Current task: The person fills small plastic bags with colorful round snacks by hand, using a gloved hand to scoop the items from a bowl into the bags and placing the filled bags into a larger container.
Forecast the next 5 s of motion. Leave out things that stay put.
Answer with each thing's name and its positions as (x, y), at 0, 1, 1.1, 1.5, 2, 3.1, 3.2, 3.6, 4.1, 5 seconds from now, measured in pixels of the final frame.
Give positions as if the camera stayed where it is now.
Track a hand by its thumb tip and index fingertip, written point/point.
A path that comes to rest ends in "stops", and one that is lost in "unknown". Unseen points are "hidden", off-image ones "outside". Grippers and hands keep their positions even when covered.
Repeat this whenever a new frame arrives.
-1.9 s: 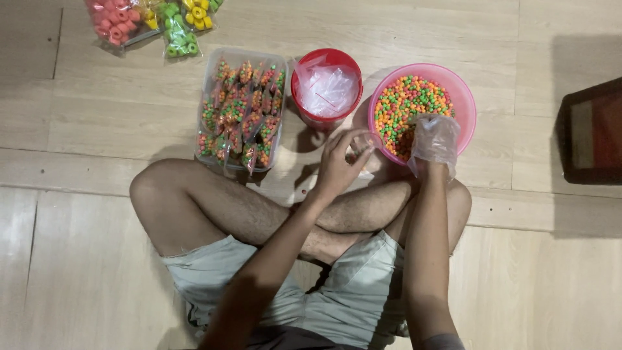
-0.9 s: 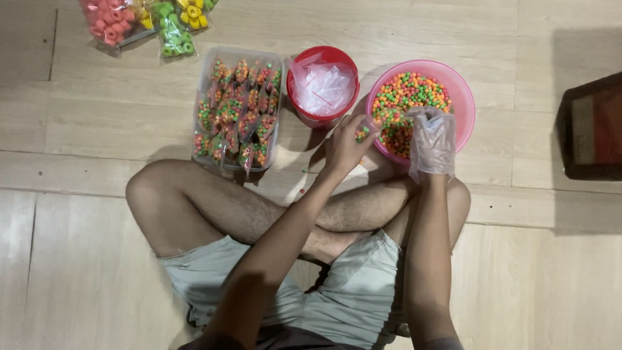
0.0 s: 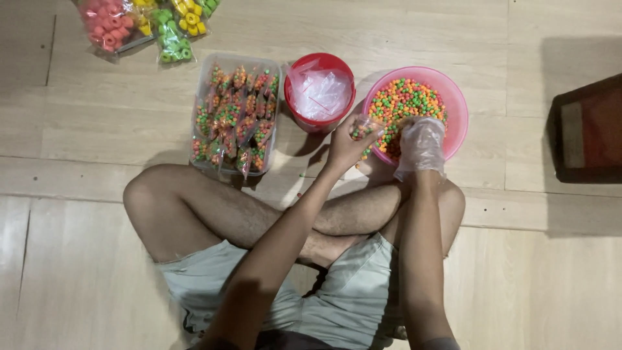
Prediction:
small clear plastic spoon: (397, 128) (397, 127) (397, 127) (397, 127) (395, 115) (405, 122) (406, 122) (407, 123) (402, 116) (400, 125)
small clear bag of colorful snacks: (363, 134) (354, 137) (359, 138) (366, 137) (375, 130) (368, 128) (366, 128) (370, 130) (373, 127) (370, 124)
left hand: (385, 135)/(373, 121) (369, 128)/(355, 117) (364, 128)/(360, 122) (366, 124)/(370, 120) (379, 121)/(380, 119) (377, 129)/(375, 116) (379, 129)/(374, 114) (377, 135)/(372, 124) (380, 129)/(376, 118) (387, 123)/(381, 115)
right hand: (406, 124)/(405, 124) (407, 132)/(400, 130) (405, 133)/(396, 130) (416, 124)/(406, 122) (412, 110)/(403, 112) (411, 123)/(410, 124) (415, 123)/(411, 122) (423, 122)/(416, 121) (414, 114)/(403, 110) (405, 122)/(402, 120)

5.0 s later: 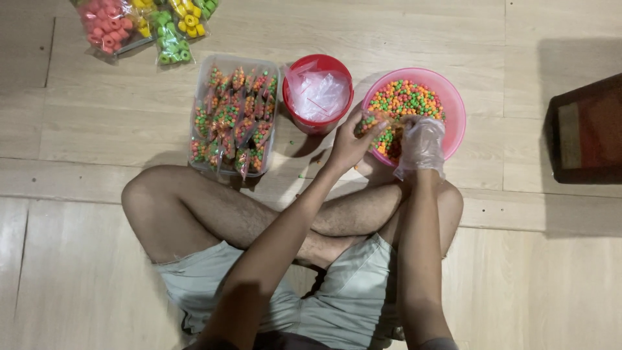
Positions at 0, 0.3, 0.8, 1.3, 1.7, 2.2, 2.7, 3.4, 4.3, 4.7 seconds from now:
small clear plastic spoon: (399, 126) (402, 125) (407, 123) (399, 125) (401, 120) (401, 114) (394, 110) (395, 115) stops
left hand: (387, 125)/(380, 117) (383, 122)/(379, 107) (384, 118)/(384, 115) (369, 111)/(368, 113) (389, 133)/(372, 118) (387, 132)/(378, 114) (382, 124)/(374, 113) (377, 124)/(375, 120) (378, 119)/(378, 112) (380, 124)/(378, 113)
right hand: (405, 123)/(402, 122) (407, 126)/(404, 124) (419, 124)/(415, 122) (401, 127)/(396, 125) (414, 122)/(412, 127) (416, 109)/(405, 107) (404, 109)/(400, 104) (404, 107)/(394, 105) (425, 103)/(415, 102) (421, 97)/(422, 106)

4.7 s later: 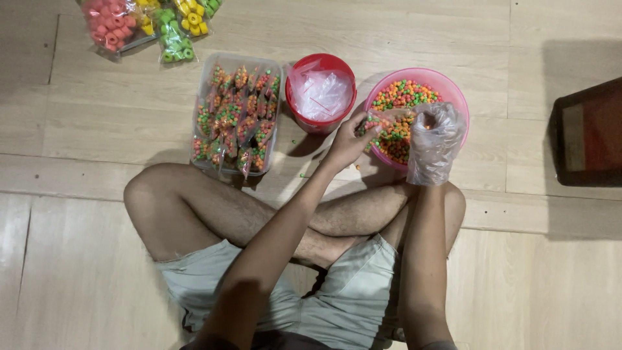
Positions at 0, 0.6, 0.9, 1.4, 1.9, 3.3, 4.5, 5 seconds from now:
small clear plastic spoon: (400, 114) (396, 116) (397, 117) (394, 116) (416, 103) (408, 124) stops
small clear bag of colorful snacks: (372, 127) (371, 126) (371, 126) (372, 126) (374, 133) (314, 163) (314, 167) (282, 167)
left hand: (382, 126)/(380, 115) (380, 127)/(379, 115) (379, 127)/(377, 117) (383, 129)/(379, 119) (376, 119)/(378, 115) (310, 152)/(310, 150) (317, 157)/(315, 153) (278, 159)/(275, 159)
right hand: (424, 99)/(424, 108) (413, 108)/(417, 101) (410, 112)/(405, 107) (404, 114)/(395, 109) (427, 112)/(429, 104) (321, 151)/(324, 151) (316, 158)/(318, 155) (353, 146)/(352, 141)

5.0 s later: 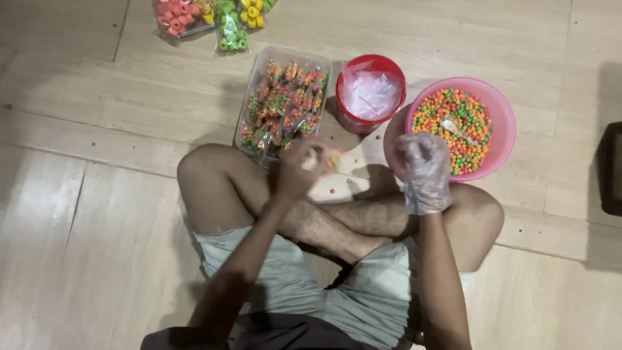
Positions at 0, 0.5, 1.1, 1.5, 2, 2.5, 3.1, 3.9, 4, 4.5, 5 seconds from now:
small clear bag of colorful snacks: (328, 158) (283, 101) (284, 94) (282, 100) (283, 99) hidden hidden hidden hidden hidden hidden
left hand: (326, 151)/(324, 150) (278, 112)/(285, 91) (282, 98)/(275, 90) (290, 119)/(280, 109) (282, 86)/(265, 83) (309, 103)/(297, 83) (290, 79)/(280, 61) (311, 79)/(303, 79) (319, 90)/(308, 83) (304, 81)/(311, 72) (321, 90)/(313, 88)
right hand: (398, 147)/(397, 141) (401, 138)/(397, 143) (408, 134)/(402, 139) (402, 136)/(399, 138) (408, 131)/(405, 135) (439, 124)/(435, 124) (437, 130)/(436, 140) (442, 127)/(446, 148) (442, 127)/(447, 150) (442, 127)/(446, 149) (440, 128)/(437, 146)

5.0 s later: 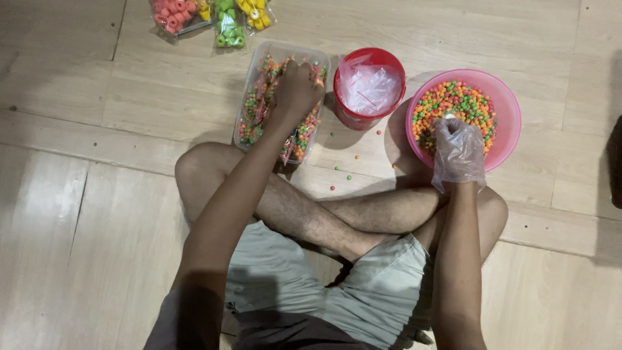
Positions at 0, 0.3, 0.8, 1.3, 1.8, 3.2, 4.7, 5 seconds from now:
empty clear zip bag: (353, 71) (353, 71) (353, 71) (353, 71) (353, 69) (360, 166) (363, 167) (360, 177)
left hand: (318, 85)/(311, 83) (322, 93)/(314, 88) (322, 93)/(310, 95) (309, 60)/(301, 92) (345, 53)/(338, 34) (359, 155)/(362, 156) stops
right hand: (440, 121)/(438, 140) (440, 121)/(444, 144) (438, 124)/(435, 135) (441, 121)/(435, 138) (449, 117)/(444, 132) (414, 130)/(418, 128) (360, 156)/(370, 152) (354, 154)/(369, 148)

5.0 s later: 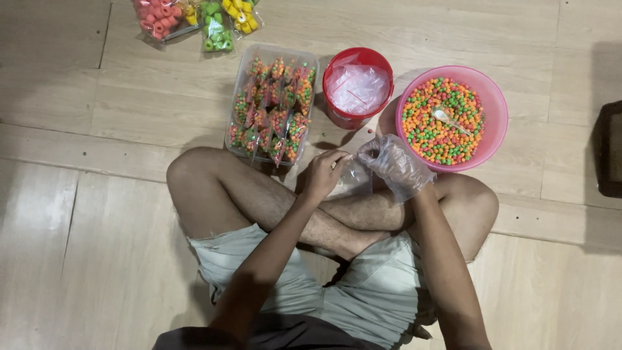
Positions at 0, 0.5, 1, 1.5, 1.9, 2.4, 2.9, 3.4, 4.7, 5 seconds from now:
empty clear zip bag: (352, 176) (364, 178) (360, 169) (366, 173) (368, 175) (359, 171) (353, 154) (353, 157) (354, 155) (345, 164)
left hand: (349, 156)/(353, 157) (353, 159)/(355, 160) (351, 160)/(353, 159) (352, 158)/(355, 160) (353, 164)/(354, 162) (347, 159)/(348, 157) (347, 149)/(350, 142) (345, 155)/(350, 161) (351, 170)/(350, 148) (353, 142)/(356, 143)
right hand: (345, 153)/(360, 147) (357, 158)/(364, 142) (350, 156)/(357, 137) (353, 153)/(359, 134) (354, 154)/(359, 134) (352, 155)/(355, 136) (348, 150)/(350, 131) (351, 148)/(351, 130) (360, 148)/(355, 130) (354, 151)/(348, 133)

